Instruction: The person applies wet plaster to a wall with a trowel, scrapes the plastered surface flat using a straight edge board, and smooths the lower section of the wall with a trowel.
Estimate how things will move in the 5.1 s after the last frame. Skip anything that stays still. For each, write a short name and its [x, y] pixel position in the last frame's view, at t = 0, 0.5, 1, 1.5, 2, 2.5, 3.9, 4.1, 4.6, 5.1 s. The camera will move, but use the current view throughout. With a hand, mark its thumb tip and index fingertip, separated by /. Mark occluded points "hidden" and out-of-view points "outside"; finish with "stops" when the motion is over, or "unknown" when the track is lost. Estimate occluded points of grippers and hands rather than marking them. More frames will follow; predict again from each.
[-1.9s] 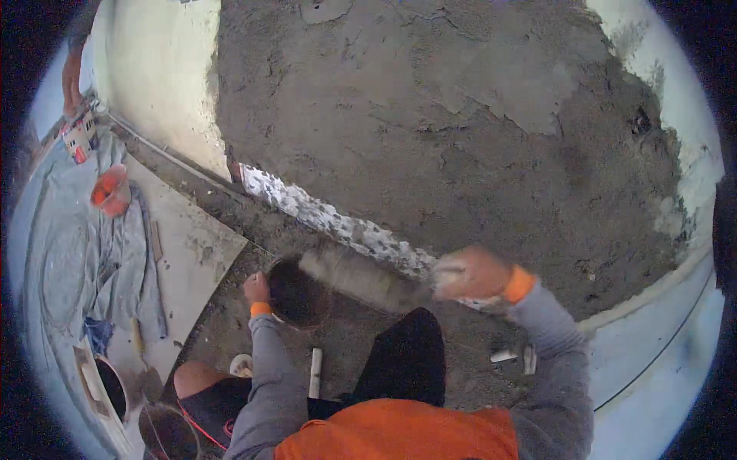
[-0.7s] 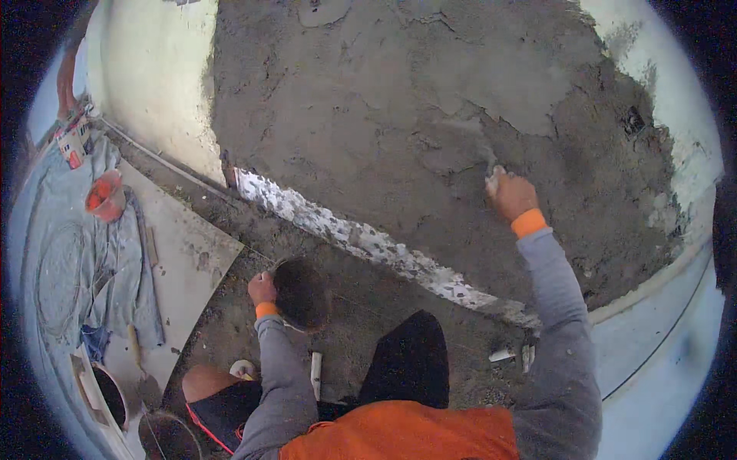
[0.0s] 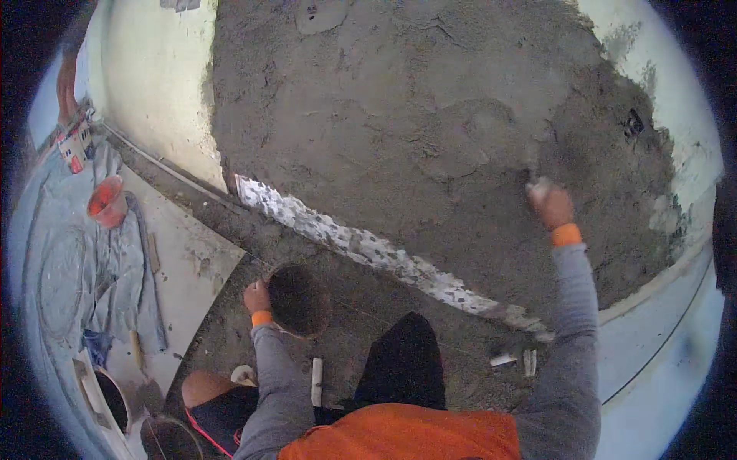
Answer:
pointed trowel with wooden handle: [526, 155] [468, 129] [479, 141] [494, 146] [470, 192] [521, 183] [318, 324] [310, 316] [319, 329] [318, 308]
left hand: [260, 279]/[262, 286] [260, 280]/[261, 286] [263, 280]/[261, 285] [260, 280]/[262, 288] [259, 285]/[259, 288] [262, 284]/[261, 287] [284, 280]/[280, 283] [285, 281]/[280, 284] [286, 282]/[283, 282] [288, 287]/[283, 294]
right hand: [536, 186]/[544, 180] [479, 166]/[482, 164] [485, 166]/[498, 163] [501, 171]/[510, 168] [484, 211]/[498, 205] [507, 228]/[510, 224] [325, 333]/[324, 323] [319, 333]/[319, 322] [333, 337]/[328, 326] [335, 315]/[336, 314]

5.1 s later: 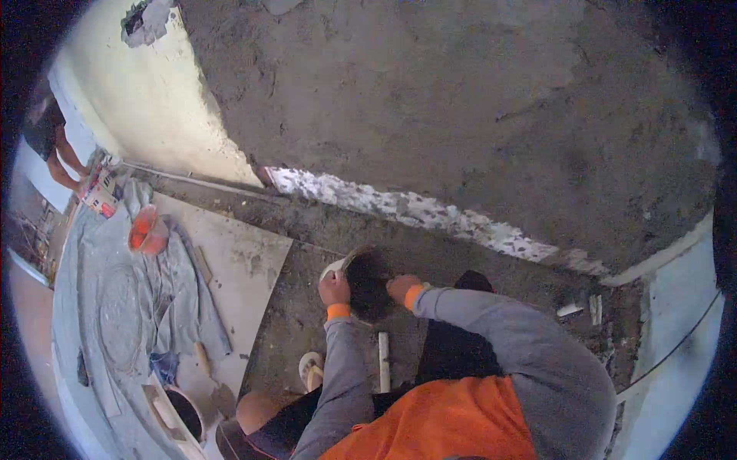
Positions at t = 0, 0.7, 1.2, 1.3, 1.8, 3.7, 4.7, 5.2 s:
pointed trowel with wooden handle: [375, 282] [370, 302] [415, 300] [423, 283] [481, 214] [546, 141] [467, 222] [369, 303]
dark plaster bucket: [365, 284] [355, 287] [352, 282] [354, 280] [354, 280] [354, 279] [353, 279] [348, 286]
left hand: [340, 268]/[336, 275] [316, 278]/[317, 281] [312, 270]/[315, 276] [313, 267]/[317, 273] [314, 267]/[317, 274] [317, 266]/[316, 270] [324, 261]/[322, 258] [310, 272]/[310, 278]
right hand: [393, 286]/[394, 285] [403, 317]/[394, 304] [473, 299]/[469, 286] [493, 280]/[488, 272] [506, 220]/[510, 208] [559, 164]/[560, 153] [499, 249]/[501, 240] [392, 302]/[386, 290]

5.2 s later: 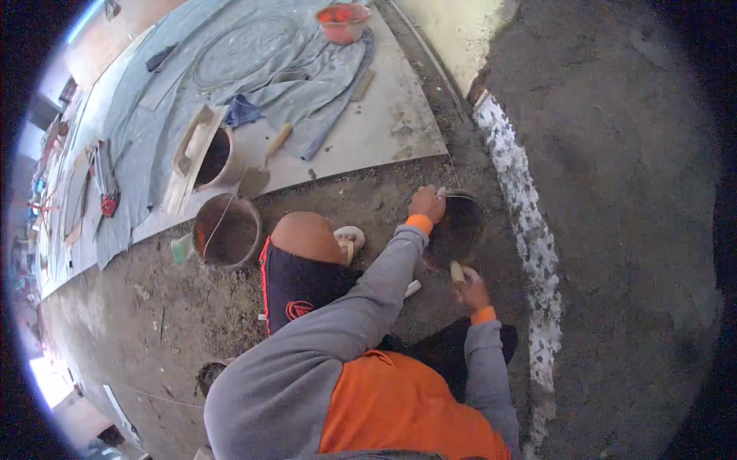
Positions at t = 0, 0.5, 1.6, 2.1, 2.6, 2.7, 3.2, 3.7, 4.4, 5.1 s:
pointed trowel with wooden handle: [455, 259] [430, 148] [373, 87] stops
dark plaster bucket: [454, 230] [401, 140] [361, 110] stops
left hand: [443, 188]/[434, 190] [366, 146]/[372, 149] [591, 205]/[597, 163] [637, 260]/[662, 224] [621, 268]/[642, 244] [620, 261]/[639, 238] [612, 227]/[631, 205] [586, 195]/[606, 176] [563, 285]/[582, 260] [562, 266]/[581, 247]
right hand: [456, 276]/[461, 264] [476, 293]/[477, 287] [458, 275]/[462, 269] [472, 277]/[474, 270] outside outside outside outside unknown

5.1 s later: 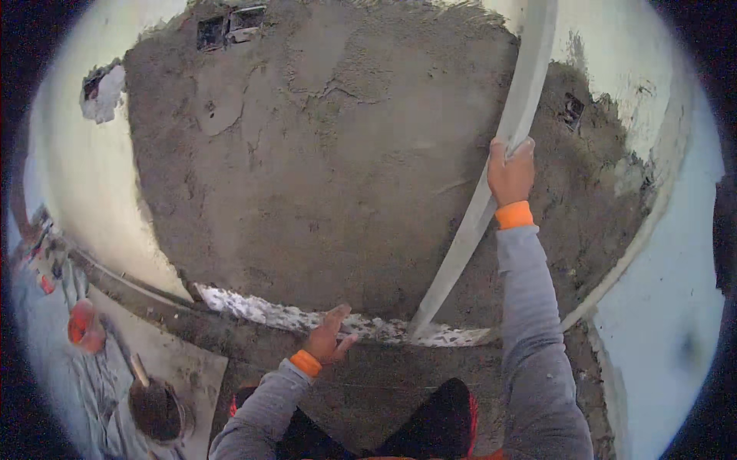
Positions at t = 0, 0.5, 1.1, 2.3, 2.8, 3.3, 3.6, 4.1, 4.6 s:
long straight edge board: [515, 127] [480, 125] [511, 91] hidden [454, 232] [432, 203] [453, 155] [458, 146] [430, 178]
left hand: [355, 333]/[346, 306] [353, 343]/[355, 325] [354, 353]/[352, 335] [372, 399]/[380, 388] [410, 310]/[430, 307] [395, 302]/[411, 295] [403, 291]/[419, 283] [405, 296]/[419, 288] [387, 301]/[403, 296]
right hand: [499, 139]/[520, 136] [482, 142]/[516, 139] [517, 102]/[547, 106] unknown

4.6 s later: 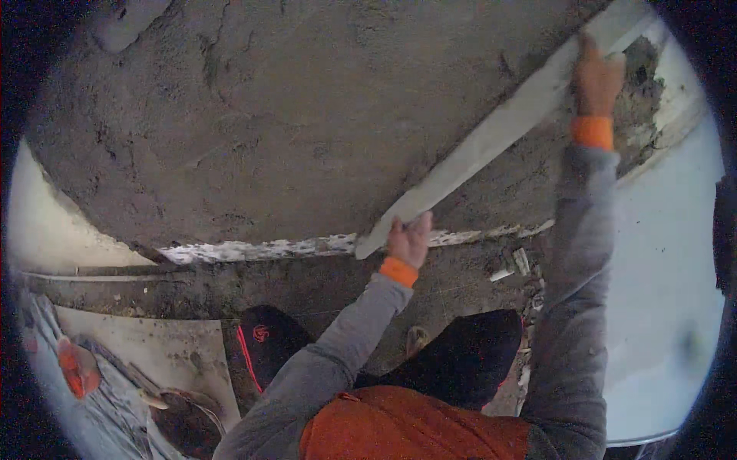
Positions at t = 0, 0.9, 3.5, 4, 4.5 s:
long straight edge board: [524, 109] [511, 87] [455, 112] [442, 103] [416, 83]
left hand: [394, 216]/[411, 209] [373, 212]/[388, 203] [361, 213]/[377, 206] [341, 220]/[357, 214] [319, 226]/[330, 220]
right hand: [582, 27]/[596, 45] [568, 6]/[591, 22] unknown

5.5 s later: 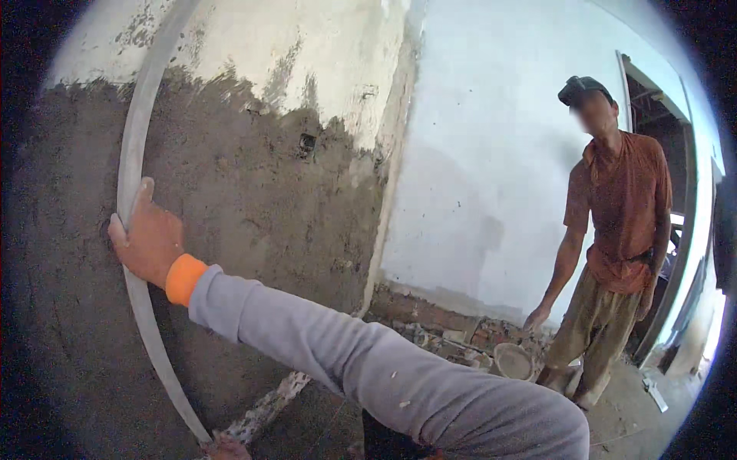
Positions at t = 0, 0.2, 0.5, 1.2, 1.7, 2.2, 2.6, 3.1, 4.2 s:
long straight edge board: [130, 195] [129, 200] [136, 247] [163, 287] [253, 244] [83, 303] [50, 312] [45, 276] [66, 252]
left hand: [210, 440]/[215, 439] [216, 432]/[216, 433] [184, 344]/[149, 334] [176, 301]/[155, 291] [256, 271]/[238, 254] [109, 338]/[84, 325] [75, 339]/[53, 333] [58, 285]/[43, 297] [78, 272]/[57, 272]
right hand: [120, 219]/[157, 177] [120, 216]/[160, 172] [116, 206]/[158, 170] [291, 341]/[288, 327] [295, 330]/[292, 318] [293, 329]/[289, 319] [291, 332]/[288, 324] [288, 329]/[284, 323] [291, 324]/[284, 323]

